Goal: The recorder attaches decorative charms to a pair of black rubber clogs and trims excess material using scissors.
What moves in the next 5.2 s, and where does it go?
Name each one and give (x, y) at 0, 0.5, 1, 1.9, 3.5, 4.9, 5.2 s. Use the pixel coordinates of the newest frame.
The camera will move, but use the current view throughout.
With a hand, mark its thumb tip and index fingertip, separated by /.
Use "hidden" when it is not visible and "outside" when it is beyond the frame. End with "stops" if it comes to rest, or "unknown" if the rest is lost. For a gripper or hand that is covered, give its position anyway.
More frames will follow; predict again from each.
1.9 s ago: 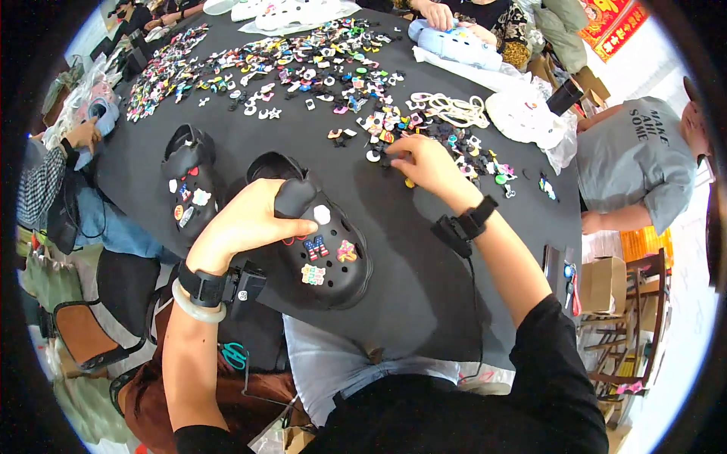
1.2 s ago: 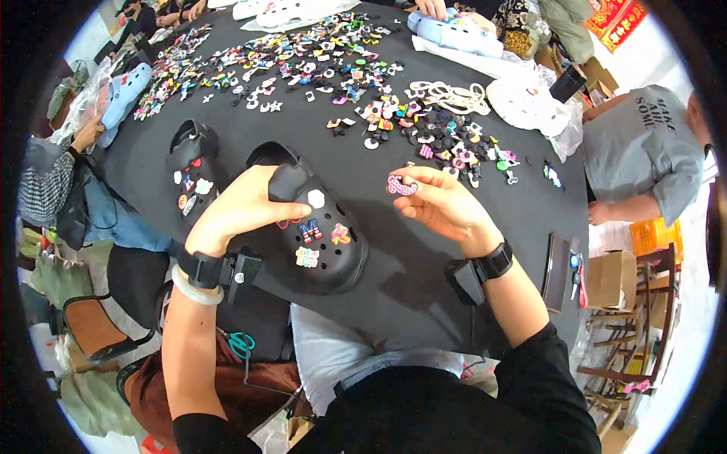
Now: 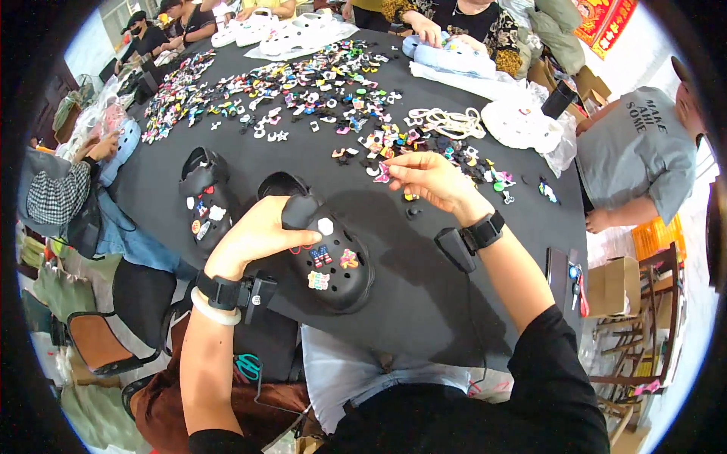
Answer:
pink butterfly charm: (383, 173) (391, 206) (352, 273) (350, 282) (352, 279) hidden hidden
left hand: (318, 240)/(317, 224) (318, 238)/(316, 223) (321, 238)/(320, 225) (308, 250)/(297, 197) (326, 281)/(308, 277) (325, 281)/(307, 249) (323, 284)/(307, 252)
right hand: (393, 168)/(383, 165) (398, 203)/(390, 206) (359, 267)/(359, 264) (356, 280)/(361, 278) (364, 276)/(366, 276) (360, 187)/(353, 170) (343, 200)/(338, 191)

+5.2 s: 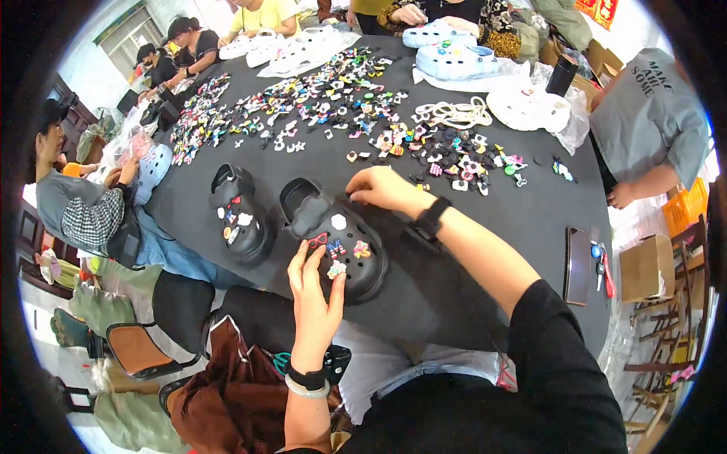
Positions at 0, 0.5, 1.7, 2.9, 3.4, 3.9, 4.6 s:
small sneaker-shaped charm: hidden (379, 232) (352, 271) (346, 272) (344, 271) (344, 262) (348, 276)
left hand: (338, 275)/(322, 247) (333, 274)/(318, 246) (345, 291)/(334, 265) (345, 283)/(335, 268) (344, 277)/(335, 267) (340, 267)/(332, 261) (346, 282)/(339, 280)
right hand: (355, 199)/(351, 192) (392, 236)/(371, 225) (361, 267)/(355, 258) (353, 274)/(356, 263) (368, 265)/(366, 263) (367, 265)/(362, 260) (369, 258)/(363, 253)

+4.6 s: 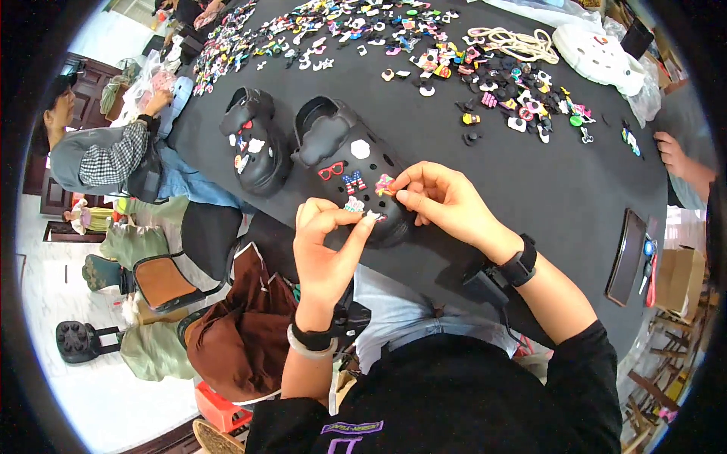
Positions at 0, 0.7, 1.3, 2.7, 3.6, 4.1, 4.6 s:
left hand: (369, 223)/(360, 220) (382, 212)/(368, 216) (381, 214)/(366, 216) (405, 238)/(371, 206) (407, 250)/(376, 216) (400, 253)/(364, 219) (398, 250)/(363, 218)
right hand: (399, 197)/(394, 189) (398, 200)/(384, 181) (392, 198)/(387, 178) (449, 98)/(446, 91) (456, 62)/(437, 53) (455, 41)/(444, 32) (435, 44)/(432, 39)

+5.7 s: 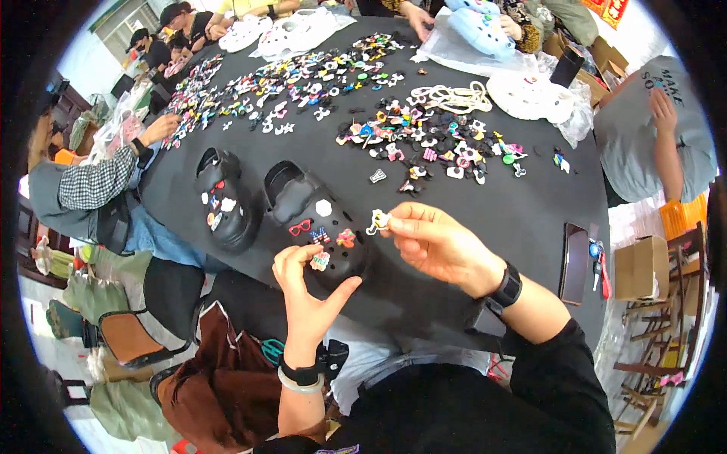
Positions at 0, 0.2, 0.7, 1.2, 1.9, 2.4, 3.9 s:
white and gold looped charm: (378, 222) (362, 251) (351, 270) (357, 285) (352, 247) (350, 251) (346, 254)
left hand: (352, 280)/(321, 251) (357, 286)/(337, 259) (339, 276)/(337, 268) (355, 302)/(348, 297) (350, 289)/(323, 260) stops
right hand: (399, 221)/(388, 221) (384, 253)/(376, 250) (373, 277)/(359, 257) (370, 287)/(365, 280) (360, 250)/(364, 243) (353, 252)/(356, 246) (356, 262)/(354, 253)

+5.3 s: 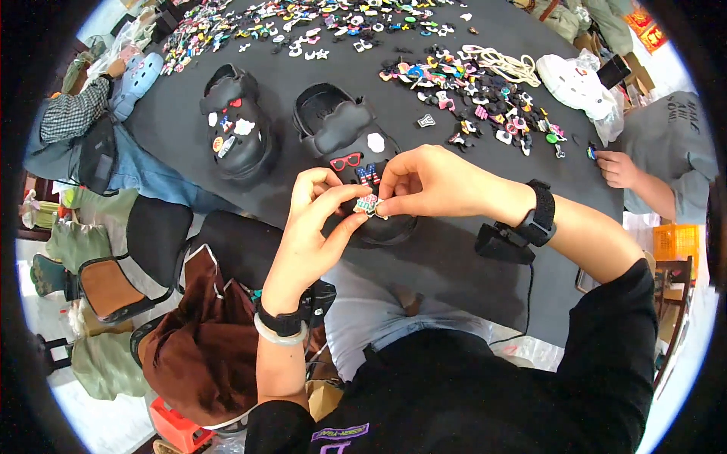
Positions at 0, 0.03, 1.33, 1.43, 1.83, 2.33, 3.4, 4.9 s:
black rubber clog with charms: (352, 159) (353, 159) (354, 160) (354, 160) (354, 160) (354, 160) (360, 165) (383, 205)
white and gold looped charm: (381, 212) (381, 213) (376, 196) (372, 196) (388, 199) (383, 205) (408, 158) (394, 212)
left hand: (361, 218)/(366, 190) (361, 218)/(366, 190) (359, 217)/(351, 202) (361, 218)/(352, 204) (360, 212)/(350, 194) (362, 189)/(356, 151) (328, 140)/(310, 102) (380, 207)/(378, 192)
right hand: (385, 214)/(392, 203) (386, 215)/(393, 204) (386, 198)/(392, 196) (380, 195)/(390, 190) (392, 203)/(395, 200) (392, 212)/(396, 201) (416, 156)/(406, 160) (403, 208)/(408, 150)

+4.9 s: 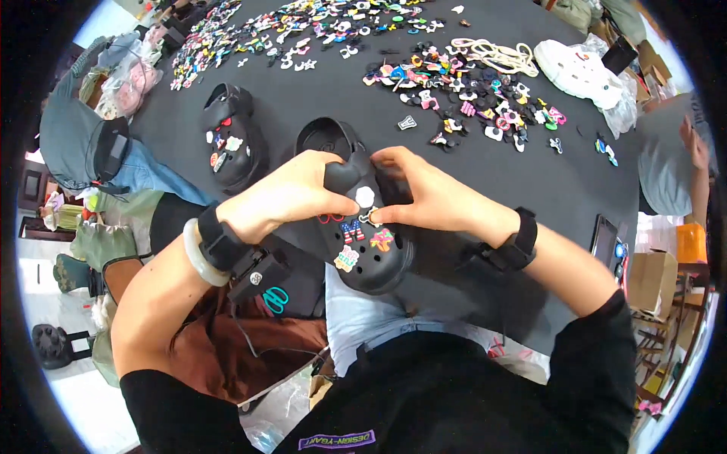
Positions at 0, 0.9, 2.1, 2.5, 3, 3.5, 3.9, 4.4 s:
black rubber clog with charms: (357, 210) (360, 217) (357, 248) (357, 248) (347, 251) (341, 243) (336, 247) (328, 246)
white and gold looped charm: (369, 216) (393, 218) (399, 294) (405, 293) (396, 282) (371, 259) hidden hidden
left hand: (352, 212)/(352, 197) (360, 221)/(361, 202) (385, 302)/(371, 291) (390, 301)/(373, 298) (383, 299)/(369, 294) (363, 279)/(333, 251) (366, 286)/(355, 240) (362, 276)/(350, 237)
right hand: (377, 212)/(383, 154) (401, 223)/(404, 214) (418, 301)/(414, 290) (427, 302)/(425, 280) (412, 281)/(388, 202) (380, 258)/(358, 203) (376, 269)/(342, 211) (378, 276)/(338, 221)

